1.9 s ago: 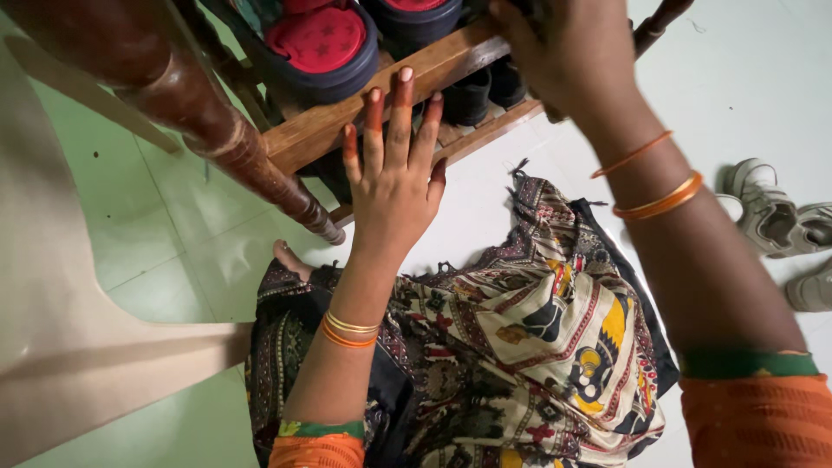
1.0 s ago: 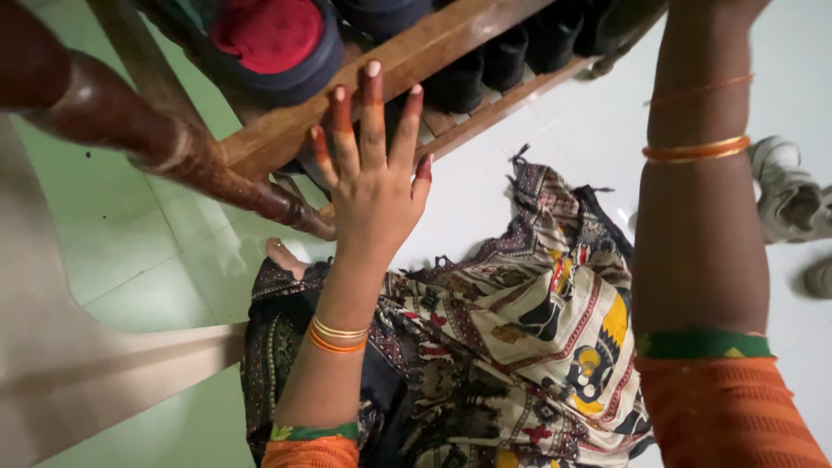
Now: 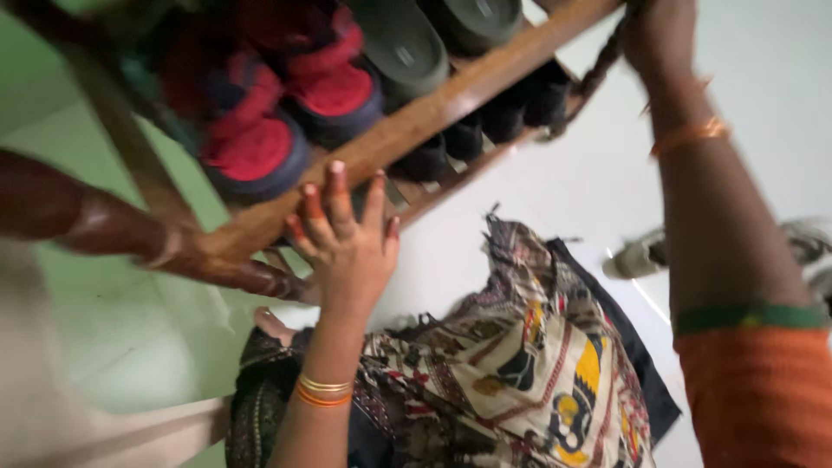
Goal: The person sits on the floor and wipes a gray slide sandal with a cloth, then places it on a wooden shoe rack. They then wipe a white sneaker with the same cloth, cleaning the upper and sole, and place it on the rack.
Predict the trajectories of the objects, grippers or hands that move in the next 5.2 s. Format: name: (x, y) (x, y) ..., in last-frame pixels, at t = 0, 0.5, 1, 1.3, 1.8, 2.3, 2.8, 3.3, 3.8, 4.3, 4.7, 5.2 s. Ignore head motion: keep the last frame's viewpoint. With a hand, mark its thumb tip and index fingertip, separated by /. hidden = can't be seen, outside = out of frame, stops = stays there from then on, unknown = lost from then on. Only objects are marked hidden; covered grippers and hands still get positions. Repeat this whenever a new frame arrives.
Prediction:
olive-green cleaning cloth: (475, 107) (485, 121) (299, 221) (253, 223) (286, 265) (219, 119) outside outside outside outside (556, 62) (355, 282)
left hand: (394, 216)/(380, 175) (377, 258)/(359, 222) (199, 293)/(206, 199) (176, 303)/(215, 197) (210, 283)/(229, 190) (224, 278)/(248, 200) (223, 322)/(185, 234) (375, 249)/(328, 200) (374, 219)/(354, 194) (376, 220)/(358, 194) (368, 221)/(344, 189) (344, 273)/(317, 246)

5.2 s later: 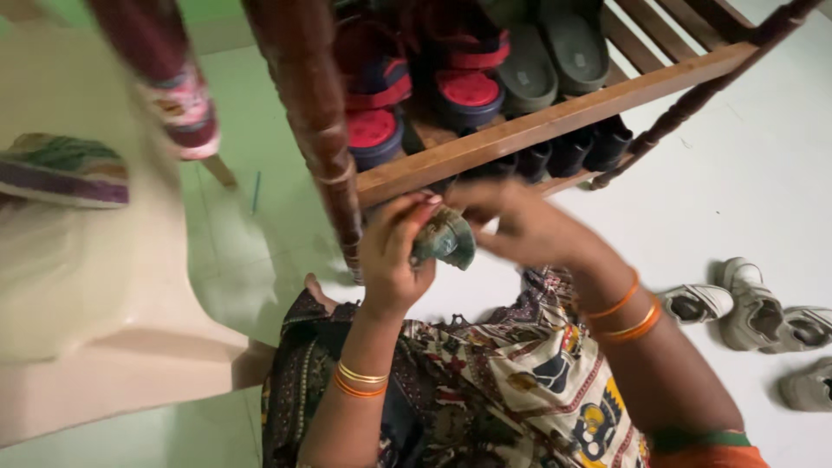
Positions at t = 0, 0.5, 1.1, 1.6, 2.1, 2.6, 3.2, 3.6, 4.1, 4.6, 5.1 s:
olive-green cleaning cloth: (442, 238) (313, 205) (321, 216) (354, 210) (401, 227) (535, 137) (529, 115) (516, 144) (520, 134) (524, 123) (542, 120)
gray slide sandal: (523, 62) (523, 62) (523, 62) (523, 62) (523, 62) (509, 47) (499, 33) (493, 26) (483, 30) (484, 35) (496, 34)
red and navy sandal: (372, 91) (396, 111) (370, 89) stops
red and navy sandal: (464, 58) (464, 58) (459, 70) (435, 66) (440, 77) stops
left hand: (428, 233)/(426, 197) (323, 203)/(286, 176) (327, 211)/(293, 185) (375, 207)/(322, 185) (405, 215)/(383, 200) (510, 146)/(526, 104) (513, 103)/(514, 89) (531, 101)/(511, 58) (532, 98)/(514, 88) (533, 106)/(507, 88) (553, 96)/(525, 86)
right hand: (456, 228)/(437, 203) (376, 166)/(390, 51) (416, 135)/(438, 24) (417, 123)/(468, 42) (458, 114)/(508, 23) (545, 88)/(566, 53) (540, 96)/(577, 53) (537, 99)/(582, 53) (534, 99)/(570, 57) (540, 95)/(577, 52) (554, 95)/(597, 43)

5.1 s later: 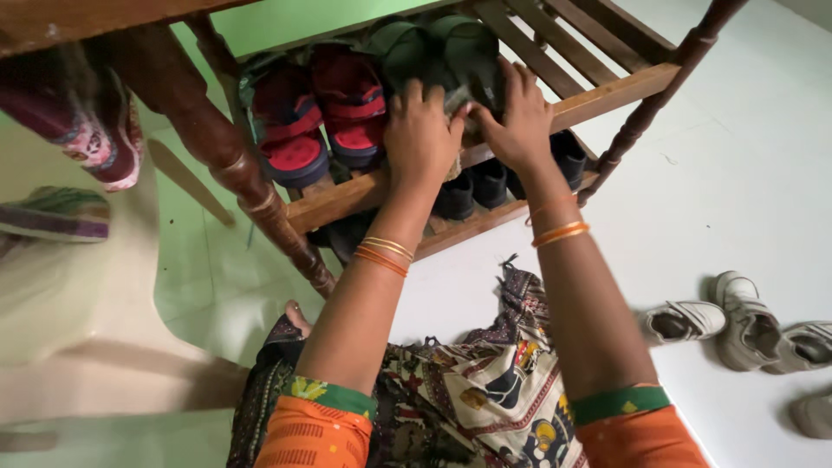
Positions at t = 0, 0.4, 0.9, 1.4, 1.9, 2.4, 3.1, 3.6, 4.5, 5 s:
olive-green cleaning cloth: (460, 130) (504, 157) (477, 154) (560, 113) (664, 63) (522, 136) (296, 193) (331, 185) (303, 73) (413, 42)
gray slide sandal: (407, 62) (423, 71) stops
left hand: (466, 108)/(440, 102) (483, 151)/(466, 117) (446, 142)/(448, 116) (462, 145)/(446, 144) (464, 145)/(446, 146) (451, 193)/(447, 163) (257, 212)/(286, 181) (258, 216)/(264, 173) (256, 123)/(258, 85) (229, 108)/(260, 81)
right hand: (478, 107)/(506, 58) (482, 182)/(497, 157) (458, 170)/(472, 132) (538, 138)/(549, 103) (651, 78)/(660, 55) (509, 171)/(518, 139) (296, 228)/(304, 161) (309, 196)/(325, 155) (322, 82)/(275, 54) (401, 40)/outside

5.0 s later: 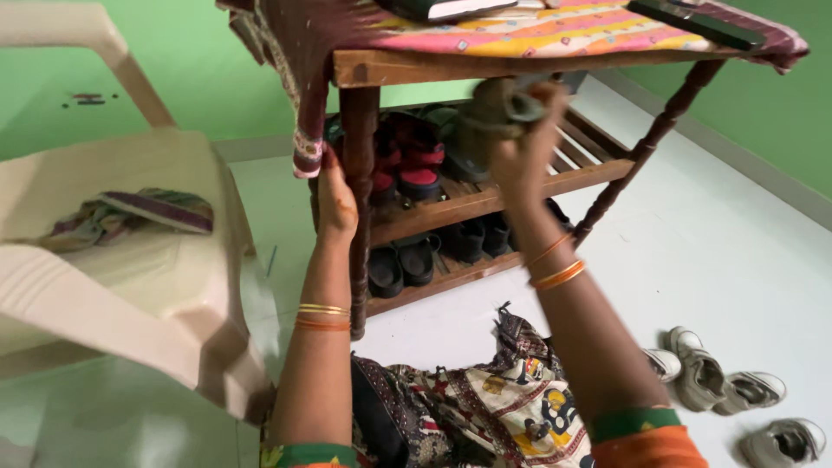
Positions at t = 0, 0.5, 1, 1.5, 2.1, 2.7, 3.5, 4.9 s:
olive-green cleaning cloth: (498, 117) (386, 144) (394, 183) (355, 179) (375, 230) (348, 201) (397, 195) (498, 175)
left hand: (328, 147)/(351, 132) (344, 169)/(354, 141) (343, 193)/(358, 161) (337, 188)/(354, 160) (332, 262)/(349, 239) (302, 263)/(342, 243) (397, 268)/(385, 231) (517, 188)/(524, 179)
right hand: (490, 115)/(517, 83) (380, 149)/(387, 125) (374, 216)/(378, 183) (358, 166)/(397, 122) (364, 254)/(362, 219) (341, 215)/(345, 182) (389, 234)/(395, 195) (539, 230)/(530, 222)

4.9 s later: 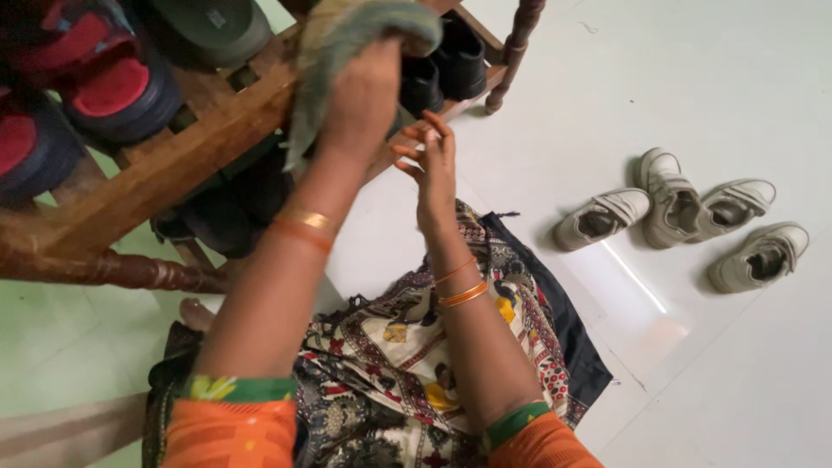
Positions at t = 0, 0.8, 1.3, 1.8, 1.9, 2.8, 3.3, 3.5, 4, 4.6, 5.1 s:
olive-green cleaning cloth: (345, 52) (460, 97) outside outside outside (292, 32) (248, 52) (250, 54) (351, 75) (357, 97) (362, 98)
gray slide sandal: (208, 26) (208, 26) (208, 26) (208, 26) (208, 26) (208, 26) (208, 26) (208, 26) (208, 26) (193, 7) (201, 28)
red and navy sandal: (19, 137) (19, 137) (19, 137) (19, 137) (19, 137) (19, 137) outside outside (21, 117) outside outside
red and navy sandal: (98, 65) (98, 65) (98, 65) (98, 65) (98, 65) (110, 51) (116, 50) (114, 48) (129, 61) (110, 60) (110, 60)
left hand: (385, 65)/(391, 45) (385, 38)/outside (389, 26)/outside (366, 34)/outside (347, 46)/outside (197, 113)/(110, 82) (186, 115)/(139, 87) (187, 117)/(140, 88) (200, 124)/(147, 103) (326, 42)/outside (334, 27)/outside
right hand: (433, 132)/(426, 112) (449, 118)/(462, 88) outside (390, 8)/outside (357, 27)/outside (295, 70)/outside (253, 81)/outside (270, 78)/(230, 11) (348, 72)/(343, 19) (388, 91)/(358, 29) (389, 89)/(361, 29)

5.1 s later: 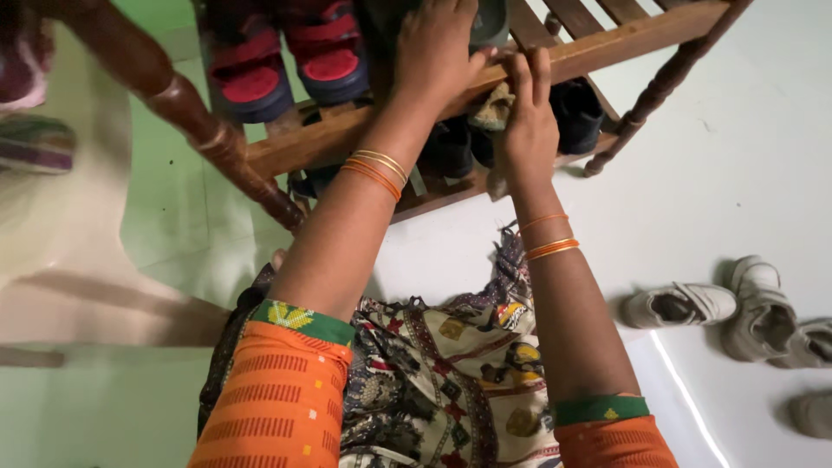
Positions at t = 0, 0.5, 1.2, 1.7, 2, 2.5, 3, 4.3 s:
olive-green cleaning cloth: (494, 114) (487, 107) (483, 175) (272, 151) (318, 218) (377, 211) (578, 221) hidden
gray slide sandal: (484, 23) (447, 7) (447, 7) (447, 7) hidden hidden hidden hidden
red and navy sandal: (247, 58) (237, 61) (265, 76) stops
red and navy sandal: (325, 45) (316, 44) (350, 55) stops
white velcro sneaker: (679, 306) (679, 306) (679, 306) (679, 306) (679, 306) (679, 306) (679, 306) (509, 247)
left hand: (490, 51)/(472, 7) (333, 107)/(311, 72) (256, 217)/(230, 202) (249, 199)/(289, 179) (259, 196)/(283, 179) (298, 226)/(262, 215) (432, 272)/(440, 245) (485, 242)/(511, 252)
right hand: (519, 112)/(514, 57) (510, 107)/(508, 50) (527, 100)/(494, 119) (253, 197)/(240, 164) (326, 246)/(308, 226) (400, 216)/(393, 210) (632, 211)/(619, 213) (517, 317)/(526, 282)

